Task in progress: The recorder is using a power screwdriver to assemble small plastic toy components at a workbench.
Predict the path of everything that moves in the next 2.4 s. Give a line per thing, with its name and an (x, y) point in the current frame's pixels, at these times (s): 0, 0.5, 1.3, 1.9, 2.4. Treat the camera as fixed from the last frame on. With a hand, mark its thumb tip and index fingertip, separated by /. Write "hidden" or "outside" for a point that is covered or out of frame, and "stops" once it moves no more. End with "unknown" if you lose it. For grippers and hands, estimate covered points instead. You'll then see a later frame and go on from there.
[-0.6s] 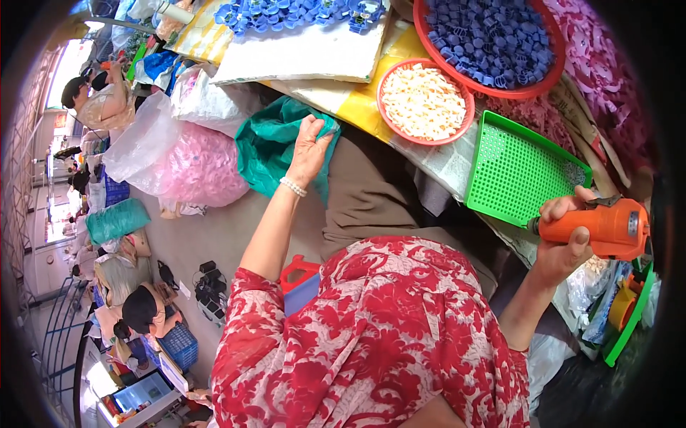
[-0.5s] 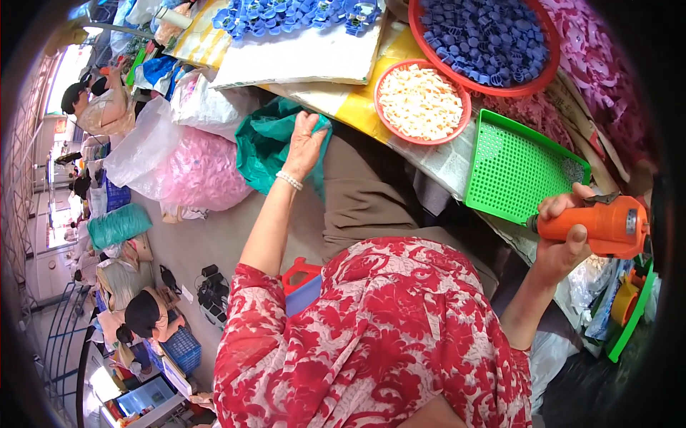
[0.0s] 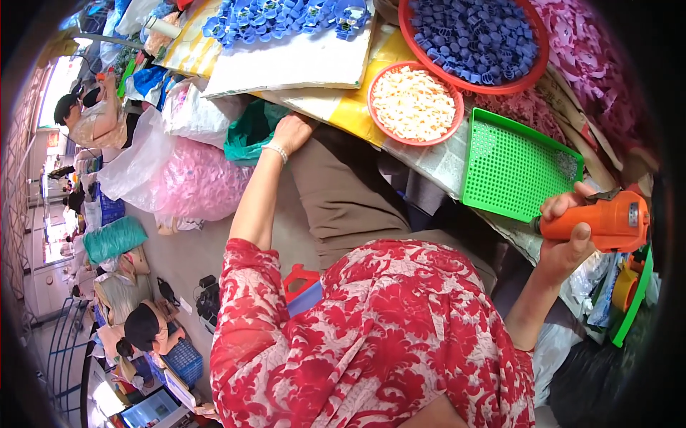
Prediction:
teal plastic bag: (255, 133) (294, 143) (336, 165) (350, 176) (337, 177)
orange power screwdriver: (601, 223) (604, 229) (598, 223) (601, 229) (608, 257)
left hand: (314, 125)/(311, 118) (351, 183)/(360, 145) (360, 186)/(335, 167) (343, 149)/(335, 150) (334, 116)/(337, 99)
right hand: (585, 229)/(579, 183) (596, 239)/(588, 189) (585, 234)/(578, 183) (590, 241)/(581, 186) (600, 265)/(596, 215)

